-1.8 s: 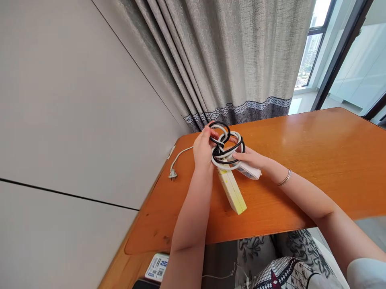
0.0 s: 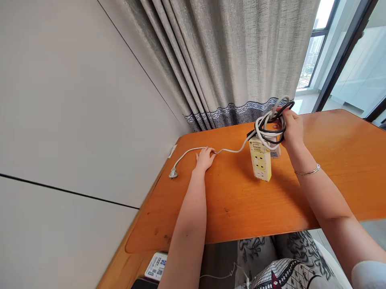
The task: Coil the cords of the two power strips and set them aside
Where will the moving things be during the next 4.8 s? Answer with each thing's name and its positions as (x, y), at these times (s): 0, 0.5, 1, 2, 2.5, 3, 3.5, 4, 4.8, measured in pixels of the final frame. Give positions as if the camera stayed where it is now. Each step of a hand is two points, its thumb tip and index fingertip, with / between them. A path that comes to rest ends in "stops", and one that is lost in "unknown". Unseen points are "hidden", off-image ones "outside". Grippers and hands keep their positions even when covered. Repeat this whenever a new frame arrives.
yellow power strip with black cord: (261, 159) (232, 192) (234, 176) (222, 168) (183, 164) (169, 168) stops
white power strip with white cord: (274, 149) (239, 167) (246, 168) (232, 154) (191, 160) (180, 167) (184, 165) stops
left hand: (215, 155)/(217, 153) (226, 138)/(226, 143) unknown
right hand: (284, 104)/(271, 112) (238, 134)/(233, 142) (246, 132)/(243, 135) (250, 143)/(250, 141) (245, 148)/(246, 145) (245, 149)/(245, 148) (248, 152)/(247, 150) (247, 155)/(246, 153) (247, 156)/(246, 152)

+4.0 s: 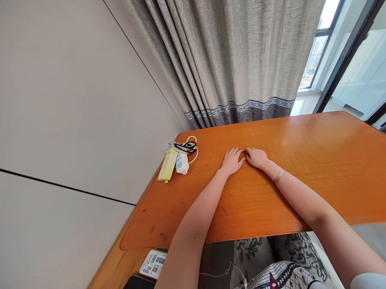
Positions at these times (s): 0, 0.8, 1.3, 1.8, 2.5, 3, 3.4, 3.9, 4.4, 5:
yellow power strip with black cord: (168, 165) (168, 165) (168, 165) (168, 165) (168, 165) (168, 165) (167, 169) (166, 171) (167, 172) (186, 163)
white power strip with white cord: (182, 163) (182, 163) (182, 163) (182, 163) (182, 163) (182, 163) (177, 168) hidden hidden (204, 166)
left hand: (245, 158)/(243, 151) (245, 158)/(243, 150) (245, 158)/(243, 150) (245, 158)/(243, 150) (245, 158)/(243, 151) (194, 144)/(186, 138) (193, 151)/(183, 146) (189, 149)/(188, 149) (191, 150)/(191, 150) (210, 144)/(214, 140)
right hand: (246, 155)/(245, 152) (246, 155)/(245, 152) (246, 155)/(246, 152) (246, 155)/(246, 151) (246, 155)/(246, 152) (246, 155)/(246, 152) (246, 155)/(246, 152) (247, 155)/(246, 152) (247, 155)/(246, 152) (241, 149)/(239, 147)

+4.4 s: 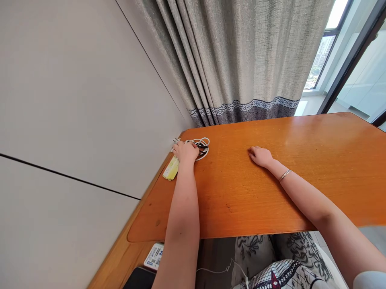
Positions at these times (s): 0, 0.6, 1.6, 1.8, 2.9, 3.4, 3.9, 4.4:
yellow power strip with black cord: (173, 167) (192, 158) hidden hidden hidden hidden (230, 154) (229, 143)
white power strip with white cord: hidden (209, 162) (231, 165) (231, 166) (247, 146) (250, 156) (251, 155) (253, 160)
left hand: (195, 147)/(195, 147) (215, 142)/(219, 138) (243, 143)/(240, 132) (246, 152)/(243, 132) (238, 142)/(236, 125) (232, 135)/(235, 135) (219, 126)/(221, 127) (259, 155)/(256, 153)
right hand: (250, 154)/(249, 151) (245, 148)/(242, 146) (247, 152)/(241, 139) (249, 159)/(239, 138) (251, 143)/(253, 137) (251, 139)/(249, 137) (250, 131)/(254, 133) (257, 131)/(257, 131)

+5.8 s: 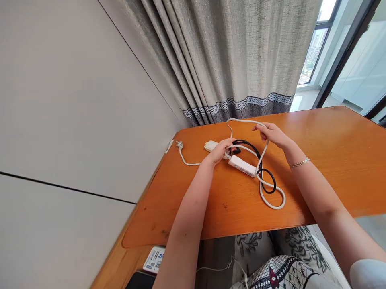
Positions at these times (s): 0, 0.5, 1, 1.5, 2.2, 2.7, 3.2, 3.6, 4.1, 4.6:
yellow power strip with black cord: (212, 146) (213, 150) (198, 151) (195, 151) (216, 160) (205, 154) (207, 149) (212, 169) (210, 164) (210, 167)
white power strip with white cord: (242, 165) (233, 170) (230, 166) (231, 161) stops
left hand: (233, 146)/(234, 145) (209, 120)/(210, 132) (173, 118)/(182, 129) (160, 118)/(172, 129) (225, 124)/(221, 133) (241, 140)/(236, 144) (189, 115)/(192, 133) (187, 115)/(191, 136) (177, 114)/(183, 138) (153, 121)/(165, 143)
right hand: (254, 125)/(253, 131) (277, 116)/(278, 121) (286, 115)/(285, 120) (286, 125)/(290, 124) (237, 133)/(236, 136) (275, 101)/(273, 109) (282, 105)/(279, 108) (263, 124)/(262, 120) (251, 172)/(249, 168) (255, 139)/(252, 140)

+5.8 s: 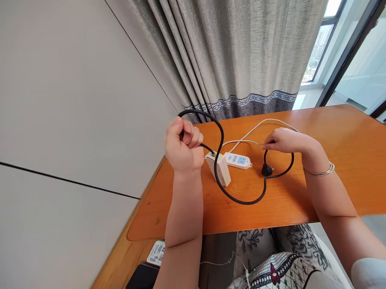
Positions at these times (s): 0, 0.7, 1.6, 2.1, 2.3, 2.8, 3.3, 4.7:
yellow power strip with black cord: (218, 169) (234, 166) (226, 155) (227, 152) (244, 168) (248, 177) (247, 180) (236, 177)
left hand: (178, 106)/(185, 133) (245, 128)/(244, 141) (170, 116)/(181, 117) (210, 111)/(219, 121) (231, 120)/(234, 136) (242, 126)/(240, 154) (234, 122)/(233, 149) (223, 128)/(221, 142)
right hand: (265, 148)/(271, 152) (266, 108)/(262, 125) (245, 161)/(236, 152) (243, 164)/(238, 162) (246, 156)/(241, 151) (250, 132)/(245, 126) (257, 123)/(253, 136) (244, 163)/(246, 161)

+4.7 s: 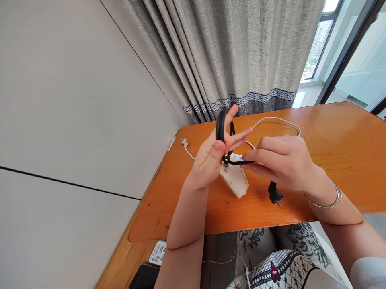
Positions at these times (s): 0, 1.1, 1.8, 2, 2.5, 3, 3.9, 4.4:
yellow power strip with black cord: (234, 177) (242, 176) (228, 164) (238, 174) (239, 175) (242, 175) (243, 178) (255, 141)
left hand: (220, 128)/(218, 143) (189, 114)/(204, 140) (194, 144)/(211, 159) (186, 122)/(204, 153) (181, 119)/(207, 146) (191, 122)/(215, 146) (177, 116)/(182, 131) (217, 121)/(223, 130)
right hand: (242, 163)/(245, 162) (242, 152)/(234, 143) (239, 142)/(229, 133) (236, 139)/(229, 147) (237, 136)/(241, 148) (234, 137)/(237, 143) (236, 171)/(229, 172) (253, 151)/(247, 137)

